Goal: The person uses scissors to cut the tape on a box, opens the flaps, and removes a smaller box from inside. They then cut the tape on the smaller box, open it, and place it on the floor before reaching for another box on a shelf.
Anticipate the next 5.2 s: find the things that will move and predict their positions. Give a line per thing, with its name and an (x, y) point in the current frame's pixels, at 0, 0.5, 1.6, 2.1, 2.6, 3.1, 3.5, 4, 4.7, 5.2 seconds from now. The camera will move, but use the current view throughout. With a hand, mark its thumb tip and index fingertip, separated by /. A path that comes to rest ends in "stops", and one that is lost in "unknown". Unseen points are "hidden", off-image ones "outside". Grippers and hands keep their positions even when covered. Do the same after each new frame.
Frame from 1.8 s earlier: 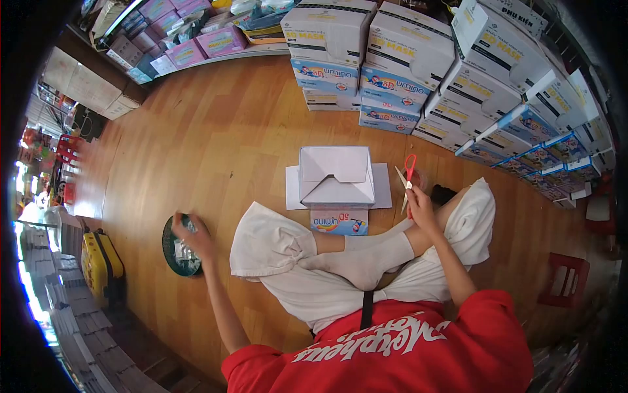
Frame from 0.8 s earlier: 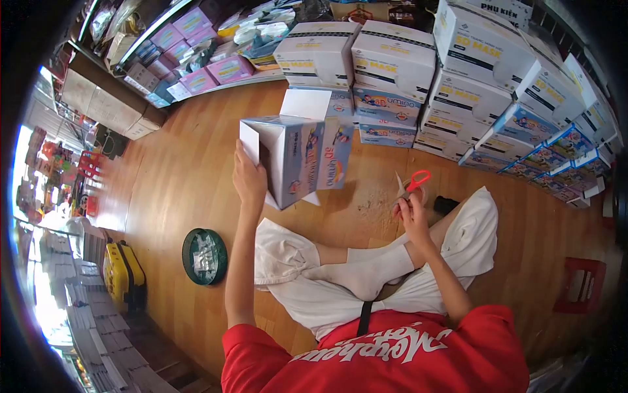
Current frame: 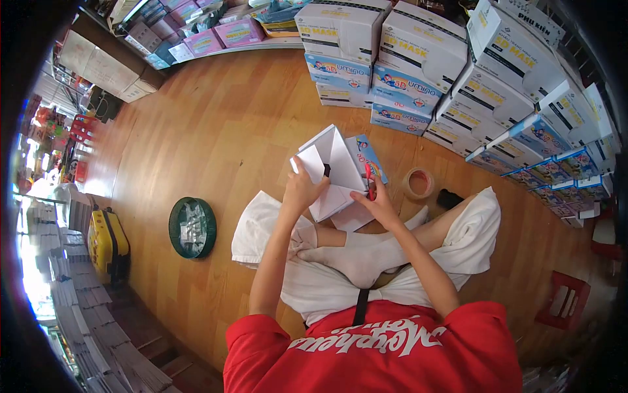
blue and white cardboard box: (334, 175) (332, 174) (330, 198) (326, 189) (331, 187) (355, 192) (358, 188) (349, 190) stops
red-handled scissors: (371, 184) (367, 179) (416, 177) (431, 181) (448, 188) (382, 250) (429, 235) (418, 183) (405, 179) (421, 194)
left hand: (328, 179)/(290, 158) (322, 179)/(288, 159) (298, 215)/(276, 190) (286, 218)/(269, 200) (311, 218)/(290, 194) (312, 217)/(312, 205) (310, 204)/(309, 197) (312, 189)/(310, 186) (323, 206)/(307, 183) (333, 166)/(321, 158)
right hand: (353, 194)/(364, 176) (350, 192)/(362, 175) (390, 197)/(393, 176) (399, 192)/(407, 178) (411, 193)/(413, 187) (390, 234)/(381, 222) (417, 211)/(417, 201) (399, 188)/(402, 187) (390, 188)/(391, 190) (399, 198)/(398, 196)

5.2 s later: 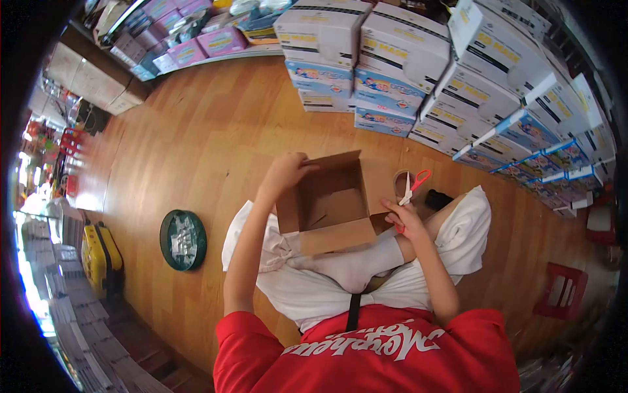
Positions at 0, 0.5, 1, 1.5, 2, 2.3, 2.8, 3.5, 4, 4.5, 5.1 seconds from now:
blue and white cardboard box: (333, 198) (327, 194) (336, 192) (354, 177) (348, 194) (343, 203) (358, 208) (372, 213) (359, 209) (361, 217) (348, 220)
red-handled scissors: (407, 196) (401, 195) (406, 193) (458, 185) (429, 202) (419, 213) (430, 211) (442, 226) (447, 230) (421, 235) (396, 220)
left hand: (317, 174)/(305, 166) (308, 158)/(285, 135) (320, 210)/(300, 162) (298, 214)/(298, 201) (302, 215)/(291, 204) (284, 212)/(261, 191) (346, 218)/(287, 192) (389, 283)/(313, 239) (339, 246)/(308, 223) (331, 237)/(311, 214) (334, 234)/(299, 202)
right hand: (385, 201)/(384, 200) (381, 199)/(382, 202) (390, 195)/(388, 199) (433, 180)/(427, 164) (400, 204)/(399, 188) (392, 214)/(392, 200) (409, 209)/(409, 204) (426, 223)/(418, 215) (419, 224)/(415, 207) (402, 226)/(397, 206) (388, 208)/(382, 194)

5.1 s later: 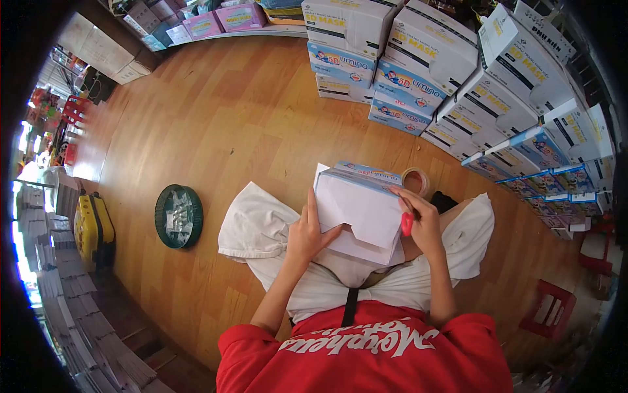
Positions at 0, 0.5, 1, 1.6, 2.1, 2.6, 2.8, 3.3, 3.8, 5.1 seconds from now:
blue and white cardboard box: (358, 212) (353, 203) (363, 193) (359, 188) (363, 192) (363, 191) (363, 190) (366, 191) (344, 175) (274, 117)
red-handled scissors: (407, 218) (412, 215) (412, 206) (418, 201) (421, 204) (422, 202) (421, 201) (428, 206) (426, 199) (445, 212)
left hand: (340, 225)/(309, 188) (333, 207)/(301, 180) (347, 201)/(310, 180) (343, 190)/(313, 190) (345, 189)/(317, 196) (340, 185)/(317, 197) (343, 183)/(318, 193) (340, 200)/(315, 179) (292, 226)/(291, 196) (238, 147)/(249, 151)
right hand: (400, 205)/(396, 190) (385, 226)/(399, 192) (397, 207)/(407, 189) (393, 204)/(403, 179) (399, 210)/(407, 185) (401, 210)/(406, 191) (403, 210)/(407, 194) (407, 201)/(412, 180) (398, 203)/(396, 181) (431, 209)/(421, 208)

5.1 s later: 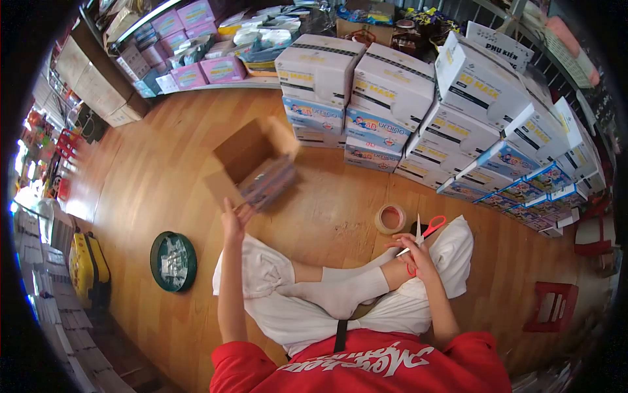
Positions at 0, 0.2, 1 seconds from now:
blue and white cardboard box: (257, 169) (215, 175) (210, 173)
left hand: (226, 197)/(236, 201) (191, 206)/(201, 208) (332, 95)/(338, 54)

